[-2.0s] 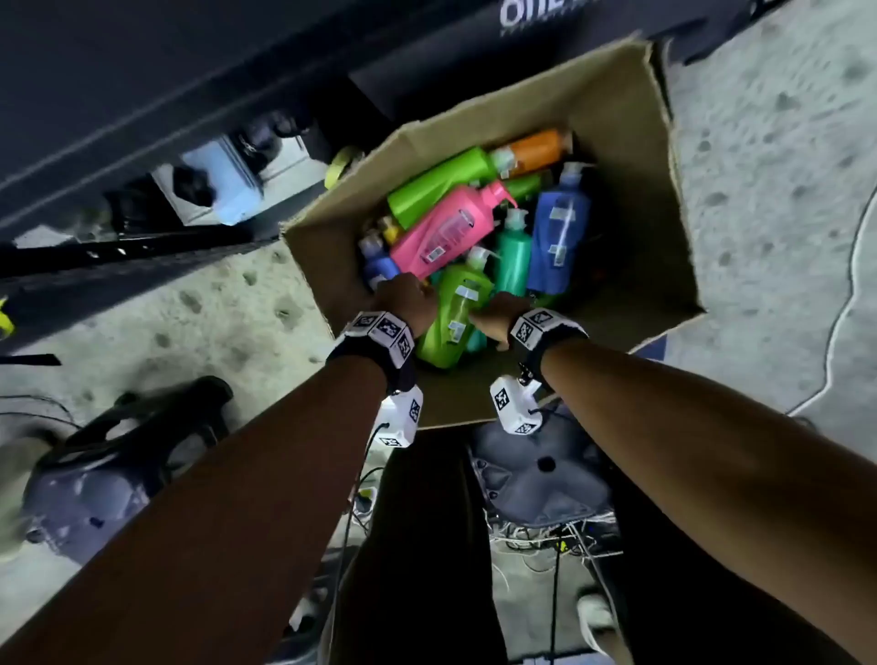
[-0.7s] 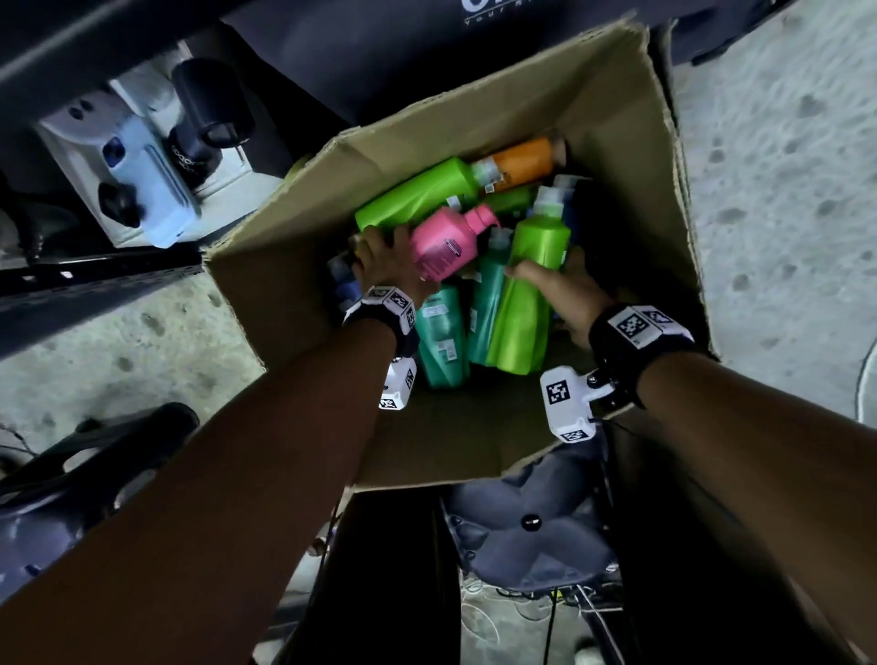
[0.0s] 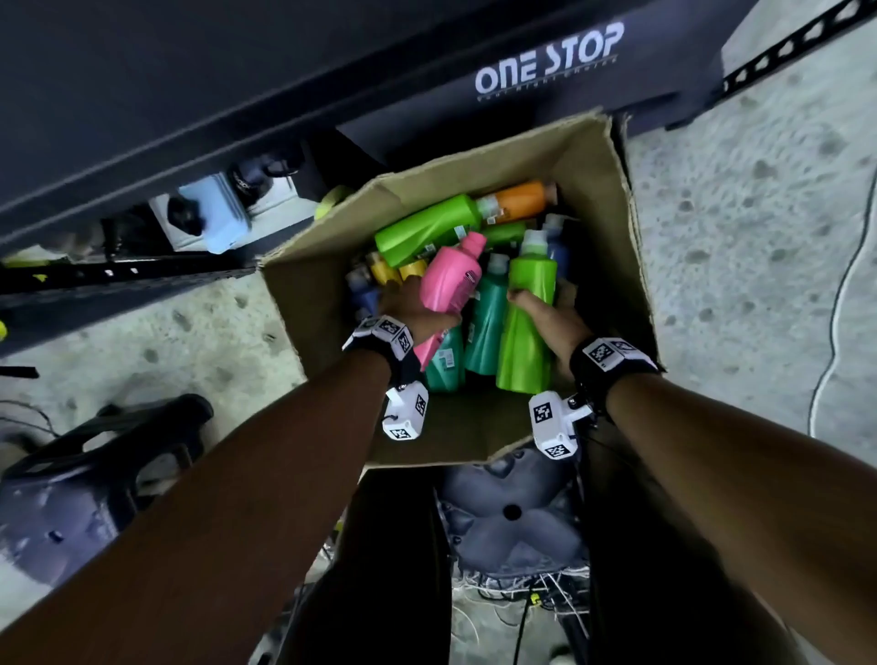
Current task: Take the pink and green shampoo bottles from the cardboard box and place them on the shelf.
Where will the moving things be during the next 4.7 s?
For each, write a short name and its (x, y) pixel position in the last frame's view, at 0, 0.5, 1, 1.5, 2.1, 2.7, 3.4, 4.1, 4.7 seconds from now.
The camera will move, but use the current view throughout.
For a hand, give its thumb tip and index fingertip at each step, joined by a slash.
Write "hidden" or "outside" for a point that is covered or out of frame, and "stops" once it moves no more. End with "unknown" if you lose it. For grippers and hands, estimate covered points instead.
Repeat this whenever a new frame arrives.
pink pump shampoo bottle: (445, 291) (425, 365) (347, 599) outside hidden hidden hidden hidden hidden
lime green pump shampoo bottle: (528, 318) (551, 373) (605, 579) outside hidden hidden hidden hidden hidden
left hand: (462, 320)/(424, 291) (456, 383)/(400, 353) (415, 575)/(328, 505) outside unknown
right hand: (508, 292)/(532, 283) (522, 350)/(528, 324) (544, 526)/(548, 460) unknown

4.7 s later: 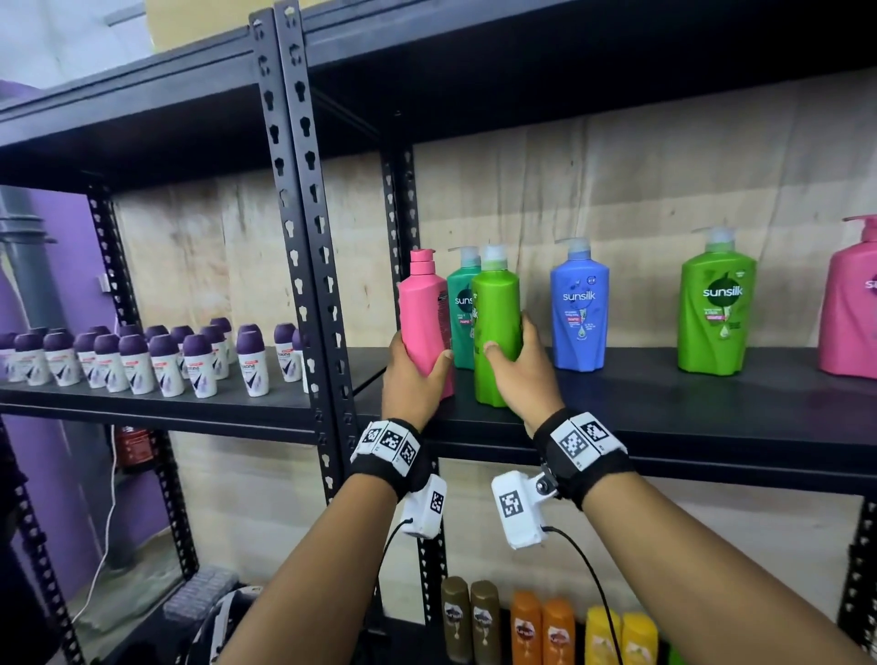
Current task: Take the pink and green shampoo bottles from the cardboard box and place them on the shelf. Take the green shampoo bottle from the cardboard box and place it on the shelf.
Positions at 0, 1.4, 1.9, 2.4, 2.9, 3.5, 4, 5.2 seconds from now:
left hand: (448, 350)/(408, 334) (575, 664)/outside outside outside outside outside outside outside
right hand: (488, 341)/(518, 312) outside outside outside outside outside outside outside

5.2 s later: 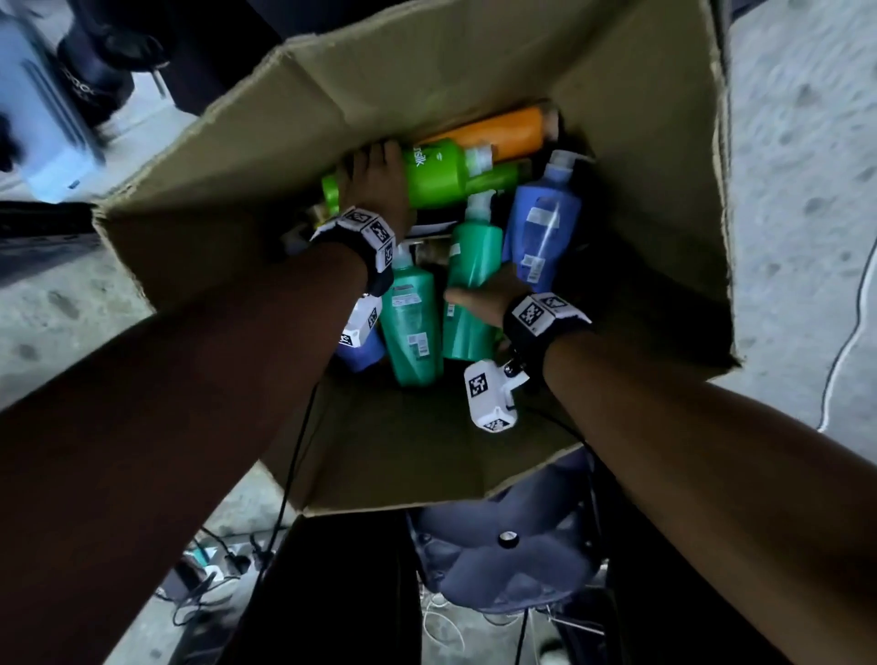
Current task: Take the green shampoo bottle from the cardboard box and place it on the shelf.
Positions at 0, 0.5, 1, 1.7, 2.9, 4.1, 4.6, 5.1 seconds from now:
lime green pump shampoo bottle: (404, 178) (404, 207) (391, 346) (353, 587) hidden hidden hidden hidden
teal green pump shampoo bottle: (471, 288) (492, 273) (511, 335) (665, 582) hidden hidden hidden hidden
left hand: (406, 218)/(385, 152) (420, 258)/(366, 186) (423, 364)/(370, 329) outside/(285, 528) unknown
right hand: (441, 291)/(496, 273) (455, 271)/(515, 254) (480, 356)/(509, 294) outside/(627, 506) unknown

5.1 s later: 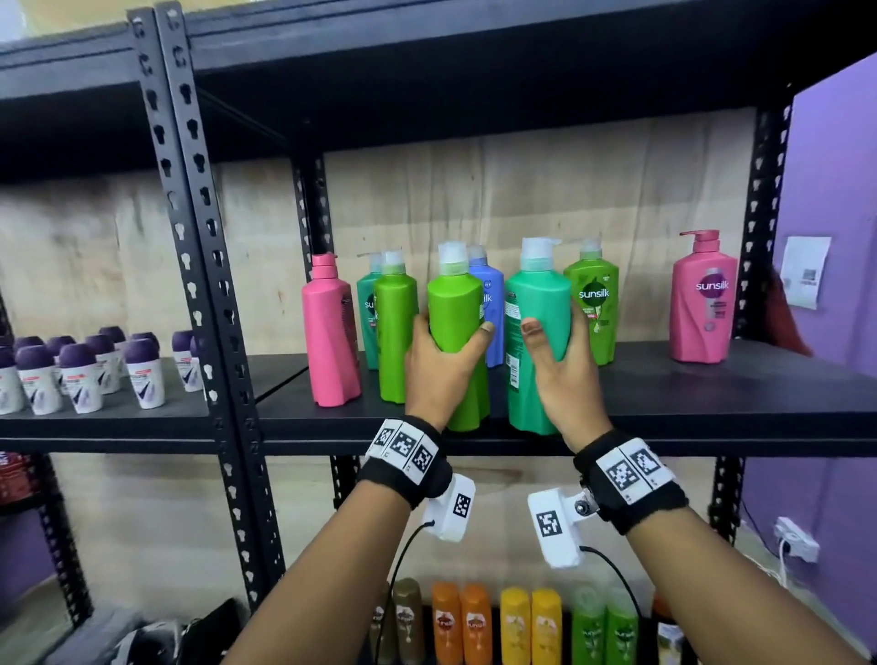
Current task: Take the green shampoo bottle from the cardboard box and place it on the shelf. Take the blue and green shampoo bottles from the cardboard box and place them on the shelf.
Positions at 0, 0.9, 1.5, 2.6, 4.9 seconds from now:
teal green pump shampoo bottle: (537, 347) (512, 330) (515, 354) (515, 354) hidden
left hand: (489, 325)/(452, 316) (480, 328)/(440, 317) (480, 432)/(478, 428) outside outside
right hand: (533, 318)/(548, 297) (509, 317)/(539, 295) (520, 433)/(516, 410) outside outside

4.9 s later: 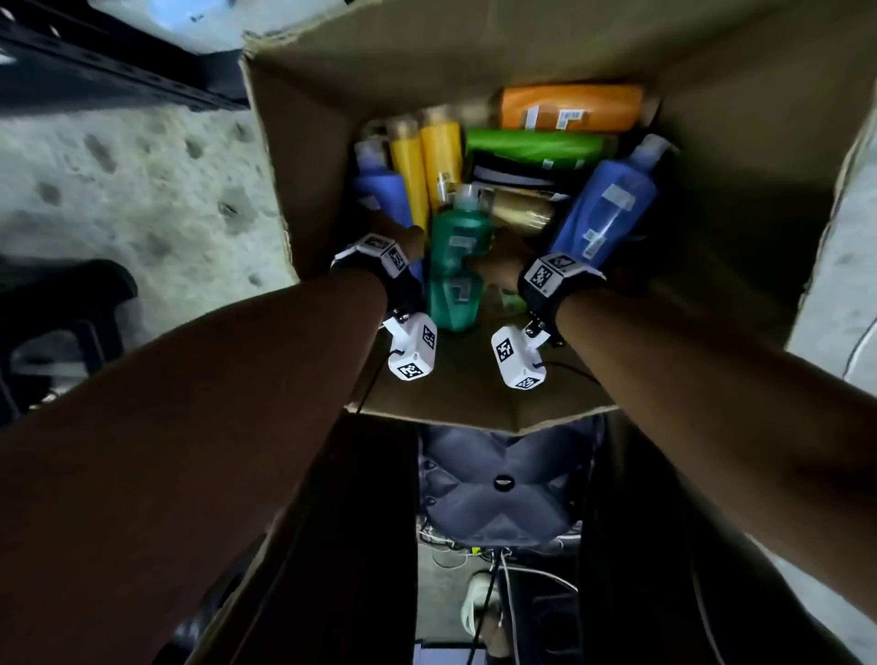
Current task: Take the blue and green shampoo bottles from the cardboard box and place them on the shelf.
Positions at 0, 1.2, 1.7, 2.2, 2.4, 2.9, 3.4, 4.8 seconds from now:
teal green pump shampoo bottle: (456, 265) (519, 225) (587, 280) (665, 470) (741, 639) hidden hidden hidden
blue pump shampoo bottle: (385, 210) (410, 223) (406, 282) (408, 481) outside hidden hidden hidden
left hand: (416, 228)/(373, 218) (442, 211)/(368, 191) (443, 280)/(393, 238) (480, 456)/(399, 369) (526, 632)/(440, 516) unknown
right hand: (458, 264)/(476, 248) (490, 209)/(515, 181) (550, 258)/(584, 222) (608, 410)/(671, 359) (658, 552)/(738, 471) unknown

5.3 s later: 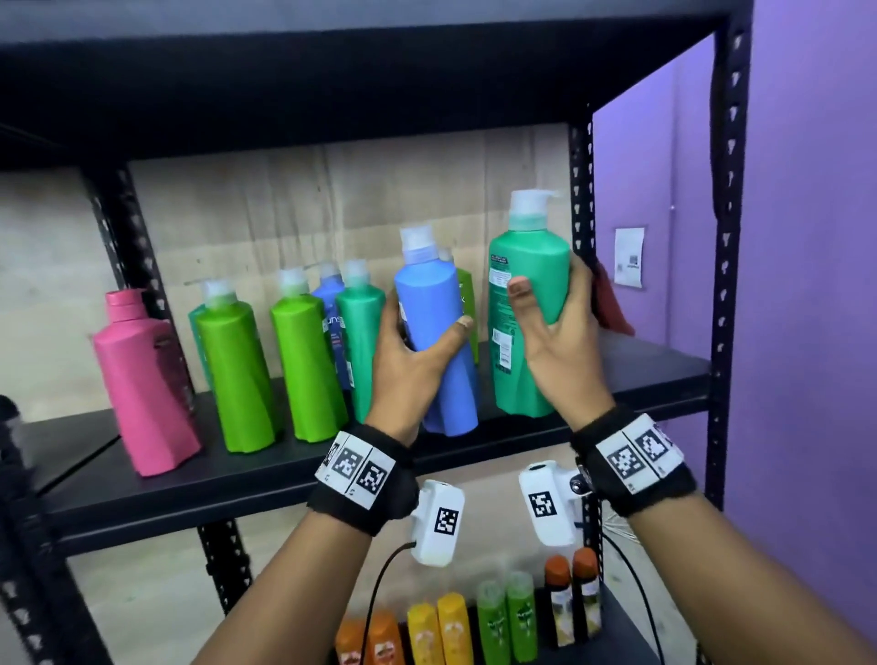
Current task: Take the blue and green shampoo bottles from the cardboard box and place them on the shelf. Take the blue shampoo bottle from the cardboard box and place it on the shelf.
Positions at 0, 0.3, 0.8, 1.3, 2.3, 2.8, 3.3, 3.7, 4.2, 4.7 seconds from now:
teal green pump shampoo bottle: (526, 318) (517, 333) (495, 334) (491, 331) (493, 326) (493, 326) hidden hidden hidden hidden
left hand: (468, 321)/(432, 296) (472, 330)/(441, 308) (454, 336)/(406, 312) (453, 363)/(407, 328) (465, 594)/(466, 599) outside outside outside outside outside
right hand: (521, 277)/(547, 253) (510, 291)/(531, 273) (497, 324)/(522, 291) (491, 346)/(521, 304) (513, 575)/(507, 585) outside outside outside outside outside

